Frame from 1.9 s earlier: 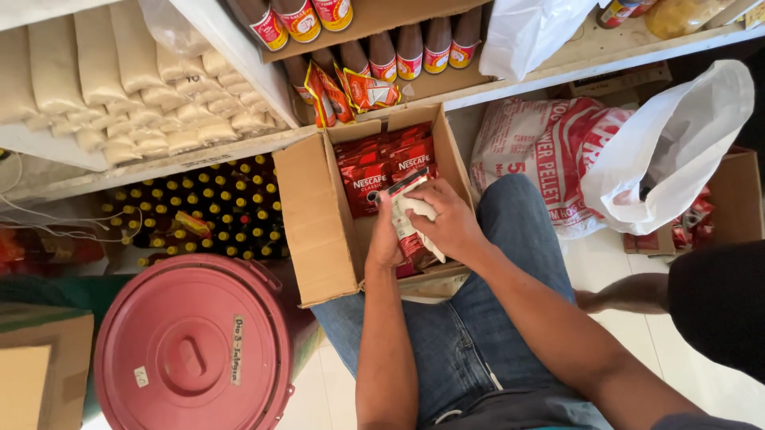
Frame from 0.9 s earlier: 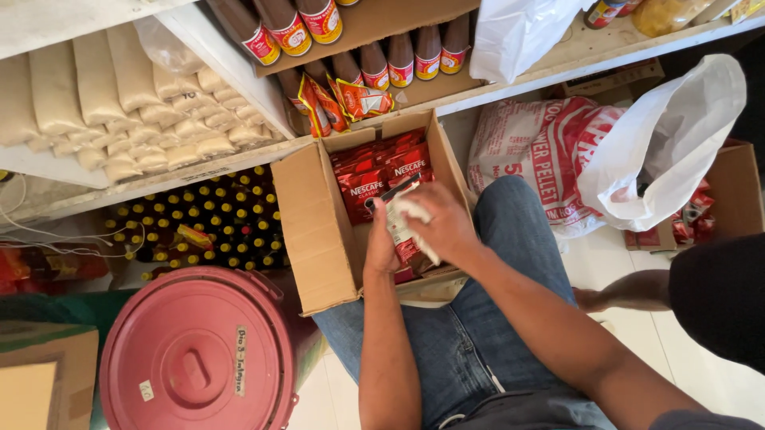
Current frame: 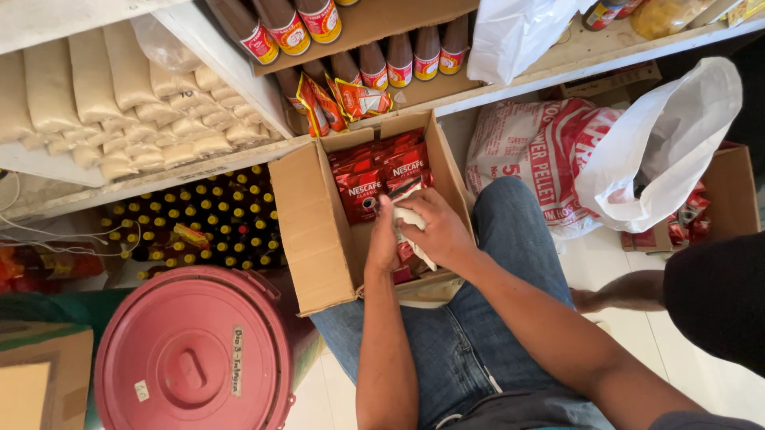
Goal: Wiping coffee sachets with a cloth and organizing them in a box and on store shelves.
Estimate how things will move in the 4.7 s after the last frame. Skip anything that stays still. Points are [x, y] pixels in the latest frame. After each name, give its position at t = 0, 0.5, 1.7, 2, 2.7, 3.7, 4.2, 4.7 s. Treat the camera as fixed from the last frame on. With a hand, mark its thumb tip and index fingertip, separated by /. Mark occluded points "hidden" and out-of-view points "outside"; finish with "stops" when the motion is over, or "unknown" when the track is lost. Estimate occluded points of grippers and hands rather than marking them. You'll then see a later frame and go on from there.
white cloth: [410, 226] [418, 209] [407, 224] [408, 217] [410, 201] [391, 250] stops
red Nescafe sachet: [405, 211] [406, 225] [412, 233] [413, 236] [400, 217] [375, 197] [382, 166] [370, 93]
left hand: [382, 191]/[396, 196] [368, 195]/[411, 197] [370, 191]/[420, 198] [377, 189]/[424, 196] [359, 182]/[404, 179] [363, 191]/[343, 168] [372, 182]/[365, 175] [351, 140]/[352, 137]
right hand: [400, 227]/[397, 208] [412, 206]/[407, 190] [404, 223]/[395, 210] [404, 218]/[397, 200] [407, 204]/[404, 185] [381, 230]/[374, 194] [426, 169]/[419, 167] [408, 84]/[399, 86]

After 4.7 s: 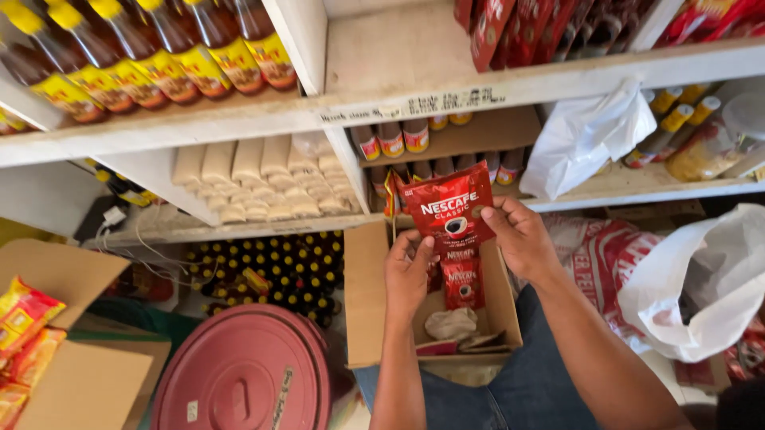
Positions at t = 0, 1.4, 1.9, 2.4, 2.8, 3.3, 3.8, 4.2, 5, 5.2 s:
red Nescafe sachet: [451, 209] [441, 47] [455, 30] [460, 30] [460, 24] [463, 21] [466, 21] [464, 10] [455, 42] [455, 42]
left hand: [430, 238]/[431, 236] [411, 61]/[411, 54] [432, 30]/[437, 23] [444, 41]/[439, 28] [454, 44]/[453, 26] [453, 43]/[457, 26] [454, 43]/[456, 26] [447, 37]/[446, 22] [423, 257]/[428, 251] [442, 320]/[436, 311]
right hand: [480, 209]/[473, 208] [470, 65]/[475, 67] [463, 50]/[462, 62] [466, 52]/[457, 75] [459, 66]/[462, 73] [462, 74]/[464, 80] [465, 72]/[468, 81] [451, 72]/[457, 57] [453, 349]/[447, 330] [460, 350]/[454, 328]

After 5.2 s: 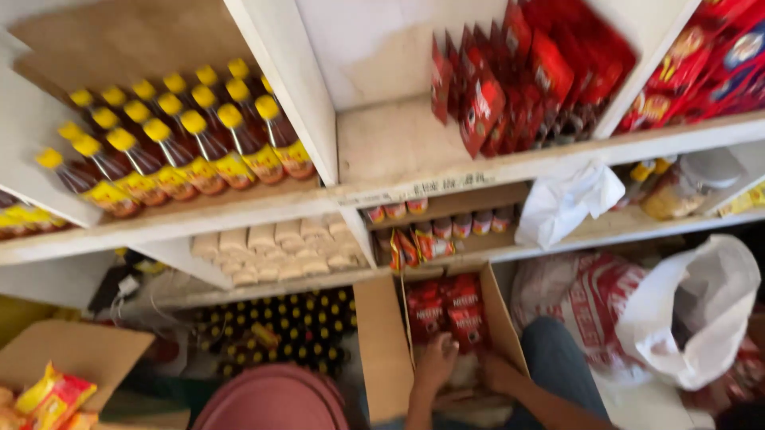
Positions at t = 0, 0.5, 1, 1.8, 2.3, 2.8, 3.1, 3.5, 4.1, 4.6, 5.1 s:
white cloth: [464, 371] [474, 378] [471, 364] [486, 330] [454, 307] [464, 312] [464, 318] [464, 317] [476, 298] stops
red Nescafe sachet: [469, 331] [469, 331] [469, 331] [457, 303] [432, 310] [446, 312] [449, 313] [455, 312] [461, 329] stops
left hand: [455, 340]/[449, 332] [469, 376]/[460, 367] [464, 342]/[457, 336] [455, 310]/[459, 309] [440, 316]/[441, 316] [441, 309]/[451, 306] [447, 304]/[456, 300] [445, 304]/[458, 305] [436, 306]/[457, 303] [426, 310]/[455, 303] [425, 307]/[455, 300]
right hand: [477, 371]/[468, 349] [480, 381]/[481, 369] [476, 359]/[468, 349] [503, 331]/[498, 306] [440, 330]/[452, 307] [456, 326]/[468, 300] [455, 325]/[456, 304] [454, 321]/[457, 303] [468, 302]/[477, 291] stops

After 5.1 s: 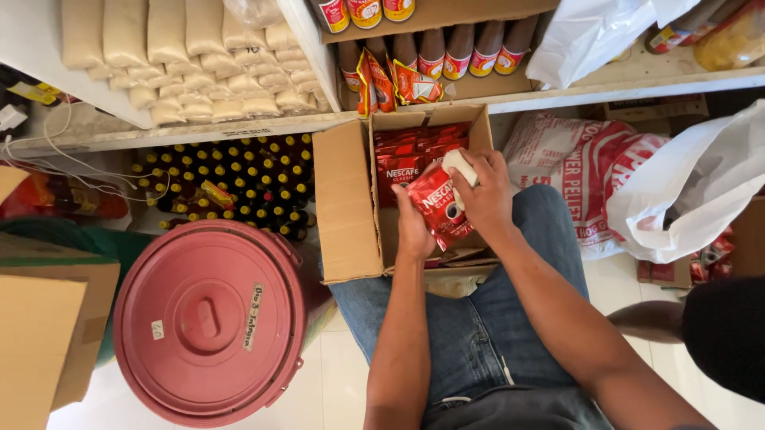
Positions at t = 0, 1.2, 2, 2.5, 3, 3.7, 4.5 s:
white cloth: [459, 168] [466, 172] [461, 179] [440, 193] [474, 195] [460, 184] [435, 192]
red Nescafe sachet: [442, 204] [444, 209] [444, 203] [443, 224] [441, 210] [434, 190] [425, 195]
left hand: [393, 178]/[431, 172] [440, 202]/[440, 192] [443, 197]/[448, 190] [442, 208]/[450, 200] [440, 205]/[440, 189] [430, 209]/[430, 192] [400, 175]/[437, 172]
right hand: [448, 173]/[458, 158] [455, 176]/[462, 159] [449, 180]/[455, 164] [431, 198]/[430, 182] [458, 179]/[471, 159] [450, 178]/[453, 162] [424, 189]/[428, 171]

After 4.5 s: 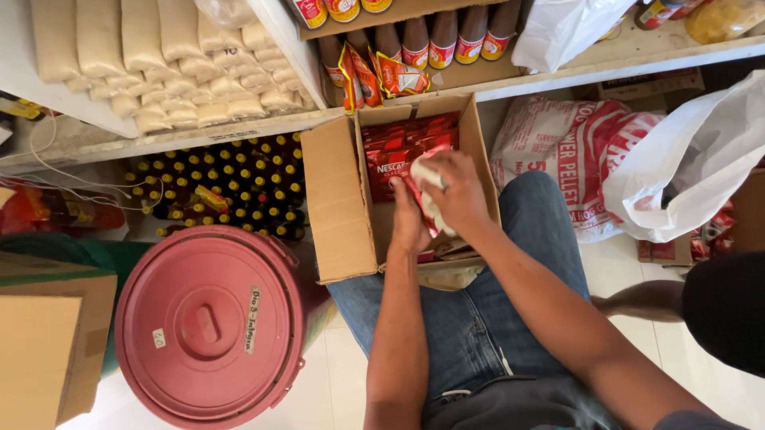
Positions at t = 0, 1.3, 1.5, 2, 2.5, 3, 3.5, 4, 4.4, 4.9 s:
white cloth: [429, 188] [441, 188] [438, 192] [447, 180] [458, 194] [460, 192] [446, 181] [449, 177] [449, 176] [425, 215]
red Nescafe sachet: [420, 191] [429, 186] [414, 183] [422, 186] [414, 186] [415, 185] [415, 182] [418, 183] [416, 181] [415, 176]
left hand: [392, 172]/[431, 167] [395, 170]/[430, 171] [372, 181]/[410, 170] [383, 176]/[417, 175] [376, 174]/[406, 176] [372, 169]/[407, 173] [369, 176]/[411, 166] [372, 180]/[417, 162] stops
right hand: [417, 185]/[421, 167] [435, 189]/[438, 168] [430, 190]/[431, 169] [439, 176]/[439, 155] [449, 187]/[446, 169] [451, 181]/[450, 164] [438, 180]/[441, 162] [442, 177]/[443, 160] [441, 177]/[443, 158] [420, 211]/[411, 197]

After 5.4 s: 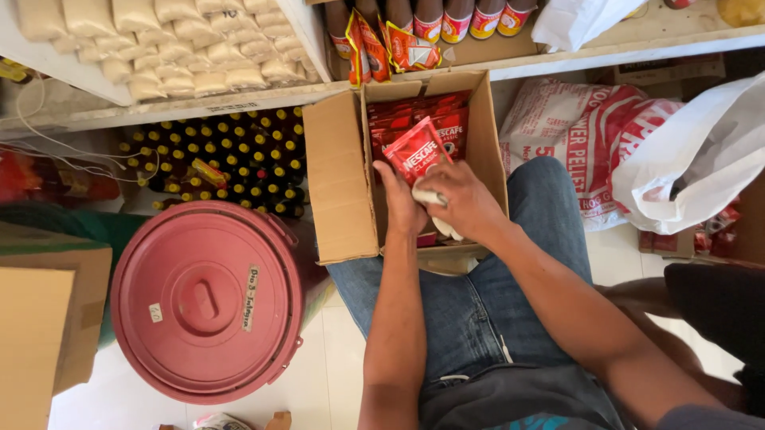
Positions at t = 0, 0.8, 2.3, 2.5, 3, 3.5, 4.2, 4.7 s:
white cloth: [432, 204] [420, 201] [442, 188] [430, 192] [442, 173] [433, 185] [436, 209] [456, 181]
left hand: [374, 162]/[415, 144] [363, 164]/[394, 152] [380, 162]/[407, 158] [361, 167]/[391, 153] [365, 169]/[400, 146] [371, 168]/[404, 147] [370, 171]/[400, 157] [361, 169]/[391, 154]
right hand: [426, 200]/[418, 186] [417, 201]/[414, 183] [437, 184]/[436, 168] [426, 185]/[426, 168] [433, 171]/[438, 149] [426, 186]/[423, 158] [434, 215]/[424, 200] [449, 181]/[447, 160]

